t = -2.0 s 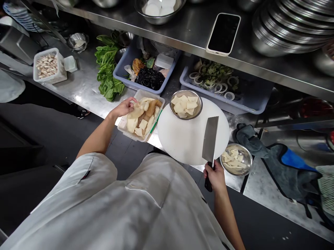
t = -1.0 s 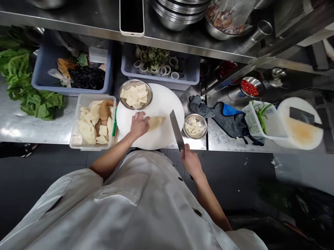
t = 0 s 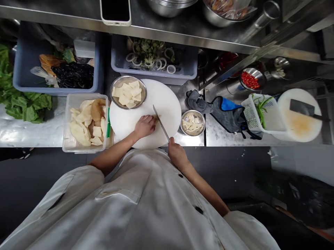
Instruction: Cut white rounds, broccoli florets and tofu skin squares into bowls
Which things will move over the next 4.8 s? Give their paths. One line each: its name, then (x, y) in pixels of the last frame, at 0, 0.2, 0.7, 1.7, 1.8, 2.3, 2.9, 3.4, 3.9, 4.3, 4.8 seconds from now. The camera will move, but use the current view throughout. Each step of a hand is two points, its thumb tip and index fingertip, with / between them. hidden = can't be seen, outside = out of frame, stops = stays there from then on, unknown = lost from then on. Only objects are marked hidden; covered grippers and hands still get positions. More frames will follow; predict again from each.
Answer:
cleaver with dark handle: (163, 127) (172, 133) (173, 138) (214, 148) stops
pale food slab: (155, 120) (151, 121) (150, 121) (148, 121) stops
left hand: (153, 126)/(157, 121) (151, 127)/(155, 122) (151, 127)/(154, 123) (186, 135)/(186, 131) (188, 137)/(186, 132) (187, 130)/(185, 129) (190, 131)/(189, 126) (186, 130)/(188, 126) (185, 130)/(187, 127) (187, 132)/(186, 128) (194, 139)/(194, 133)
right hand: (170, 145)/(170, 143) (176, 146)/(175, 145) (178, 155)/(178, 153) (210, 158)/(210, 162) stops

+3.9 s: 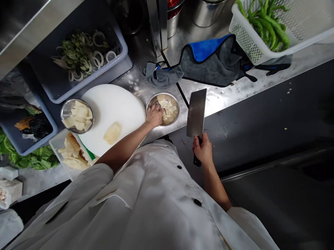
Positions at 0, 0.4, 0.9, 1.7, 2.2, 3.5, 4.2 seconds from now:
cleaver with dark handle: (196, 122) (197, 122) (197, 123) (197, 124) (197, 123) (139, 129) (127, 131)
left hand: (162, 117)/(164, 112) (164, 118)/(164, 113) (174, 123)/(174, 115) (170, 127)/(173, 112) (168, 126)/(172, 116) (117, 136)/(120, 129) (120, 136)/(122, 127)
right hand: (194, 136)/(198, 141) (194, 136)/(198, 141) (194, 137)/(198, 142) (195, 138)/(199, 142) (195, 137)/(199, 142) (150, 148)/(151, 141) (136, 152)/(137, 147)

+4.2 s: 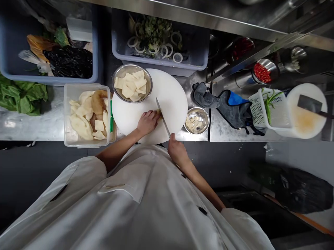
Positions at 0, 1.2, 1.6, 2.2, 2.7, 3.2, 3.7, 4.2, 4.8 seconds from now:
cleaver with dark handle: (164, 122) (164, 123) (188, 132) (160, 131) (170, 135) (174, 115) (166, 102) stops
pale food slab: (156, 117) (151, 119) (151, 119) (151, 121) (154, 118) (128, 125) (97, 134) (97, 134) hidden
steel bowl of tofu skin squares: (132, 83) (132, 83) (132, 83) (132, 83) (132, 83) (132, 83) (132, 83) (130, 94) (118, 184)
steel bowl of small pale slices: (197, 120) (197, 120) (197, 120) (197, 120) (197, 120) (197, 120) (195, 121) (196, 122) (166, 122)
left hand: (156, 122)/(160, 116) (150, 123)/(154, 119) (151, 122)/(153, 119) (151, 122)/(153, 118) (153, 125)/(153, 118) (120, 127)/(120, 125) (120, 116)/(121, 116) (129, 109)/(125, 104) (121, 193)/(117, 188)
right hand: (173, 144)/(171, 139) (169, 142)/(169, 139) (184, 149)/(184, 148) (168, 155)/(166, 151) (171, 152)/(170, 149) (176, 130)/(177, 125) (195, 120)/(200, 116) (200, 129)/(202, 131) (176, 132)/(181, 125)

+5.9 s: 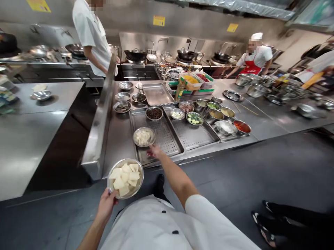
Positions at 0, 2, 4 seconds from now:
steel bowl of tofu skin squares: (126, 178) (200, 128) hidden
steel bowl of small pale slices: (144, 137) (152, 108) hidden
right hand: (151, 141)/(150, 143) (202, 134)/(203, 135) unknown

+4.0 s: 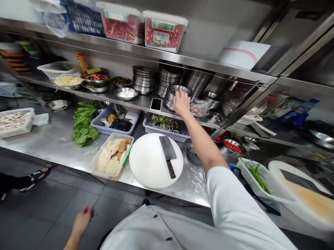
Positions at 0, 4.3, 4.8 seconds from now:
small steel bowl: hidden (185, 93) (181, 129)
right hand: (173, 103)/(174, 100) (174, 96)/(176, 98) (162, 135)/(161, 138)

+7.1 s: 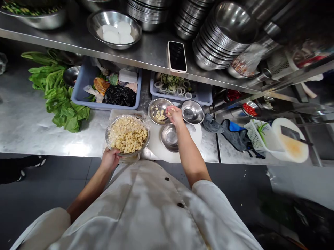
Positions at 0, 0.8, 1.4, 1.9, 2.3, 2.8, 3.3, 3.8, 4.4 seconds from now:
large bowl of diced ginger and garlic: (127, 135) (146, 131) (166, 131) (166, 130) (158, 129) (158, 131) (156, 132) (142, 136) (140, 139)
small steel bowl: (234, 24) (234, 24) (234, 24) (234, 24) (234, 24) (234, 24) (234, 24) (232, 22) (201, 145)
handful of diced ginger: hidden (159, 140) (169, 134) (198, 115) (191, 115) stops
left hand: (121, 151)/(120, 142) (139, 146)/(138, 139) (158, 144)/(155, 138) (160, 144)/(157, 138) (153, 145)/(150, 140) (153, 146)/(150, 140) (151, 147)/(147, 143) (138, 154)/(134, 150) (137, 158)/(133, 147)
right hand: (167, 108)/(168, 109) (155, 143)/(157, 136) (166, 134)/(164, 132) (195, 108)/(195, 110) (193, 113)/(191, 112) (197, 115)/(193, 112) (181, 112)/(171, 110) (228, 18)/(235, 29) (197, 159)/(193, 155)

